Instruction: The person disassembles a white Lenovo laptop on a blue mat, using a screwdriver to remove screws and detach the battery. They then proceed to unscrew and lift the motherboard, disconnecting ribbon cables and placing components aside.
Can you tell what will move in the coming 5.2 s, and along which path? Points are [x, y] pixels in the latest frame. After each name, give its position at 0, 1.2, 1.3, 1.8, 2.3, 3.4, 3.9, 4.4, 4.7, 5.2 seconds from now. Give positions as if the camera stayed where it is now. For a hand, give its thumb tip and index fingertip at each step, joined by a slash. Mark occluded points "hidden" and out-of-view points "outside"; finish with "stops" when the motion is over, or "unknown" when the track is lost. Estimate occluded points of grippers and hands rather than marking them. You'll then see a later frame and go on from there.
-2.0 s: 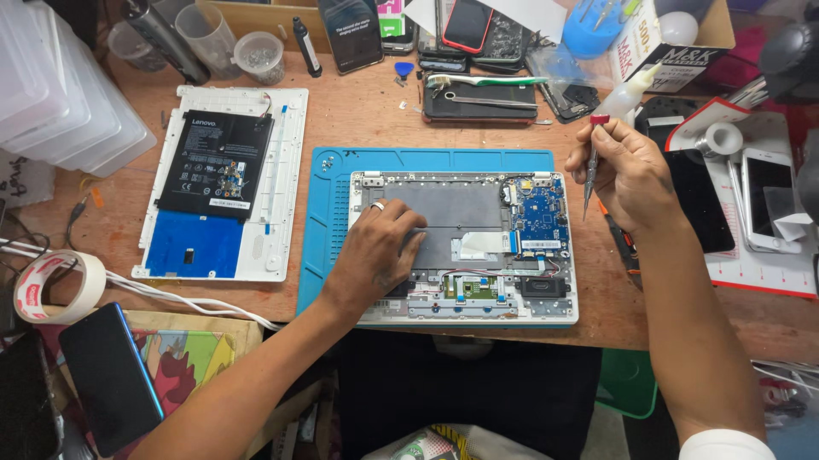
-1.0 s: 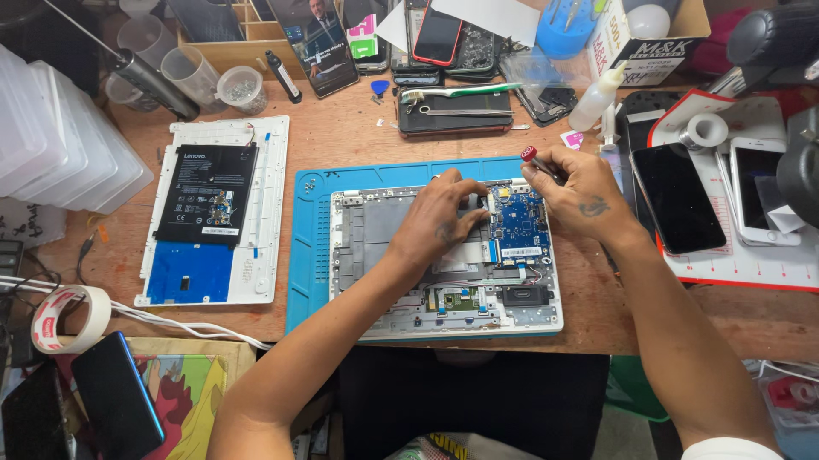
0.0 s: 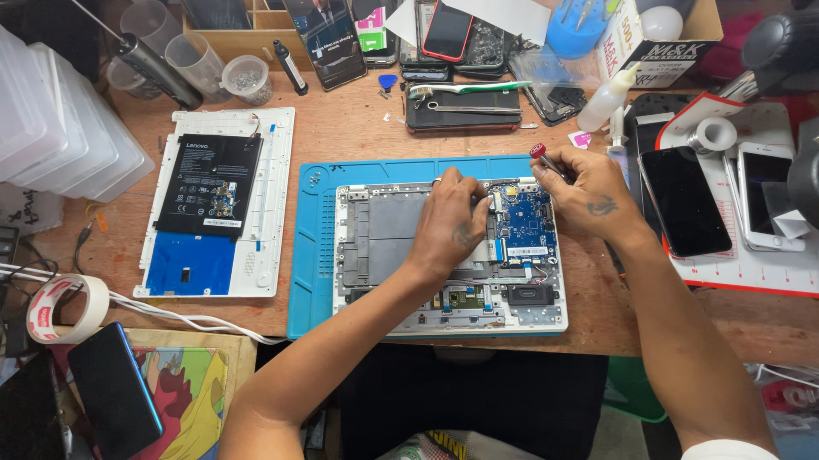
red-capped precision screwdriver: [552, 165] [537, 175] [537, 174] [535, 174] [543, 180] [540, 180] [538, 180] [585, 171] [601, 187] [585, 269]
left hand: [490, 201]/[481, 201] [493, 193]/[482, 196] [493, 193]/[482, 196] [494, 192]/[482, 195] [494, 193]/[482, 195] [507, 201]/[504, 194] stops
right hand: [536, 169]/[537, 169] [516, 189]/[530, 195] [515, 189]/[529, 195] [518, 183]/[527, 187] [523, 186]/[532, 197] [519, 189]/[535, 205] [522, 190]/[527, 197] [588, 134]/[563, 160] [594, 185]/[594, 183] [568, 248]/[583, 223]

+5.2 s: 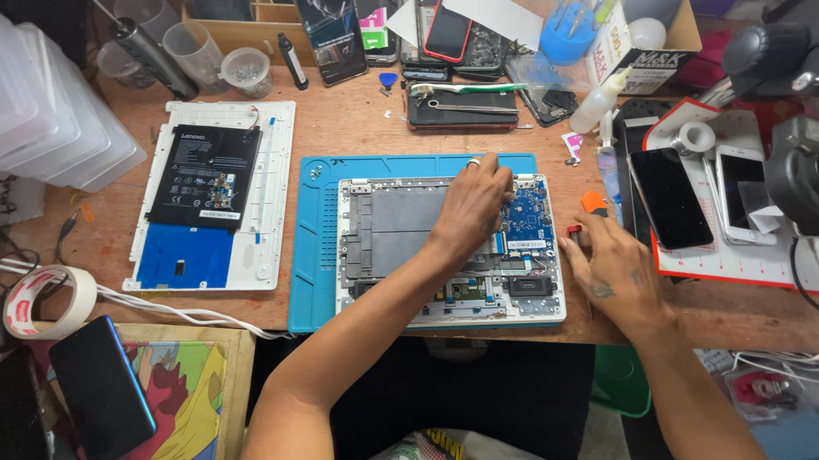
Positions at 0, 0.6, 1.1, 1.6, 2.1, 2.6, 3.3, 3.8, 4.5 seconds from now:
metal tweezers: [473, 107] [473, 107] [468, 111] [517, 102] [594, 170] [584, 180] [564, 192] stops
right hand: [566, 241]/[580, 218] [564, 182]/[572, 162] [477, 116]/[476, 107] [523, 124]/[533, 118] [570, 183]/[597, 161] [568, 185]/[585, 177] [565, 198]/[579, 196] [561, 202]/[561, 187] [564, 196]/[567, 183]

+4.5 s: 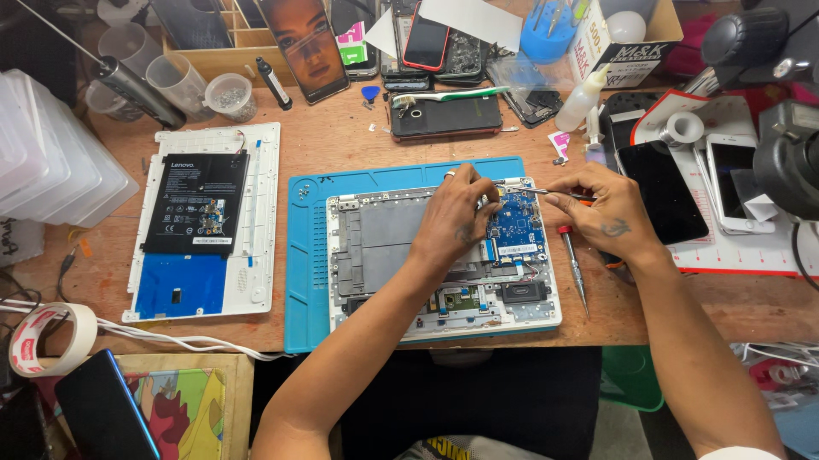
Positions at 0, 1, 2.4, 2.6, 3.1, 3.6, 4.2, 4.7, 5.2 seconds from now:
metal tweezers: [545, 192] [561, 177] hidden hidden hidden hidden hidden hidden [550, 184]
black laptop display cable: hidden hidden [475, 201] [477, 200] [492, 187] [488, 186] [481, 190] [478, 193] [477, 194]
left hand: [501, 207]/[495, 200] [502, 204]/[492, 199] [469, 192]/[470, 189] [476, 189]/[473, 187] [485, 193]/[487, 190] [481, 178]/[473, 176] [474, 201]/[471, 194] [478, 220]/[468, 197] [479, 221]/[467, 194]
right hand: [549, 200]/[551, 186] [564, 188]/[568, 173] [498, 199]/[493, 185] [500, 197]/[493, 185] [504, 182]/[497, 171] [501, 193]/[499, 180] [492, 190]/[489, 180] [494, 196]/[492, 187] [490, 201]/[486, 193]

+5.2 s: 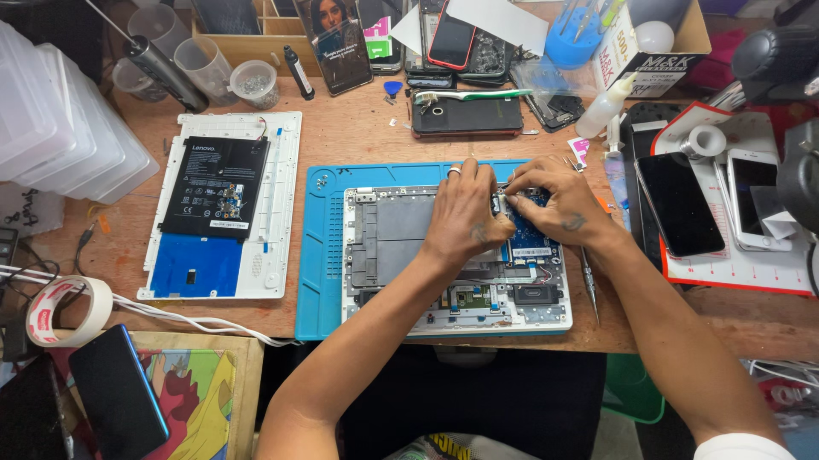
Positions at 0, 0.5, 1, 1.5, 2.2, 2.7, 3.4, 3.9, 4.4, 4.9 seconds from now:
left hand: [500, 221]/[489, 193] [501, 220]/[487, 191] [501, 220]/[488, 192] [503, 218]/[490, 192] [502, 216]/[491, 193] [501, 218]/[489, 195] [501, 220]/[490, 192] [499, 222]/[490, 193] [498, 220]/[488, 193] [499, 196]/[488, 186]
right hand: [512, 201]/[509, 193] [509, 202]/[502, 195] [509, 201]/[502, 193] [508, 204]/[499, 194] [516, 202]/[501, 194] [516, 202]/[502, 195] [518, 202]/[501, 195] [517, 203]/[500, 193] [519, 206]/[499, 194] [515, 196]/[510, 174]

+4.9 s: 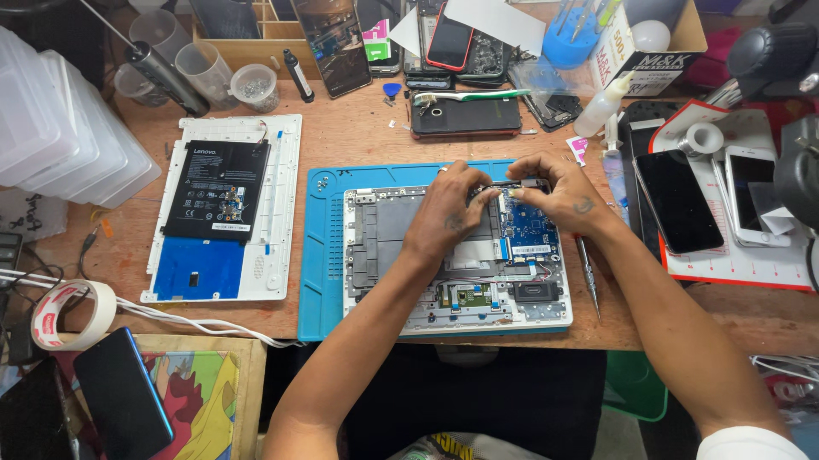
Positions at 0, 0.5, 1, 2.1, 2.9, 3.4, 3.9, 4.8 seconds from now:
red-capped precision screwdriver: [589, 273] [589, 273] [589, 273] [589, 273] [589, 273] [589, 273] [589, 273] [597, 297]
black laptop display cable: [502, 184] [502, 168] [500, 171] [501, 173] [500, 172] [502, 170] [501, 171] [493, 172]
left hand: [499, 194]/[488, 184] [496, 162]/[492, 158] [496, 177]/[482, 172] [484, 178]/[484, 175] [493, 178]/[482, 173] [484, 175]/[485, 172] [487, 174]/[480, 171] [439, 197]/[438, 180]
right hand: [515, 194]/[510, 172] [510, 174]/[507, 163] [507, 170]/[511, 156] [519, 191]/[514, 174] [520, 188]/[514, 170] [521, 160]/[520, 148] [529, 158]/[522, 145] [588, 285]/[613, 242]

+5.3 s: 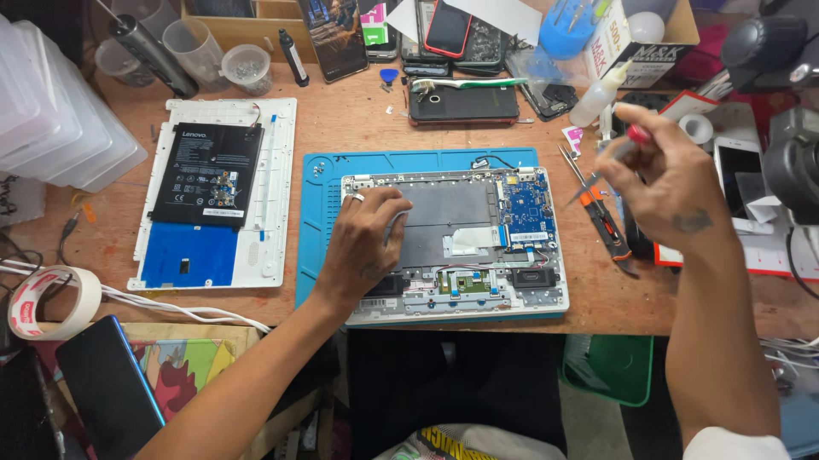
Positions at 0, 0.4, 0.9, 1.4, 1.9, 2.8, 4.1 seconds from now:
red-capped precision screwdriver: [604, 166] [560, 124] [533, 144] [561, 130] [501, 221] [486, 236] [550, 169]
left hand: [404, 217]/[405, 208] [405, 224]/[406, 212] [409, 224]/[406, 214] [408, 224]/[407, 213] [407, 225]/[405, 216] [408, 224]/[407, 217] [496, 246]/[489, 222]
right hand: [602, 165]/[620, 112] [566, 109]/[559, 117] [516, 158]/[543, 104] [552, 142]/[570, 87] [508, 228]/[491, 190] [503, 240]/[494, 209] [540, 177]/[537, 159]

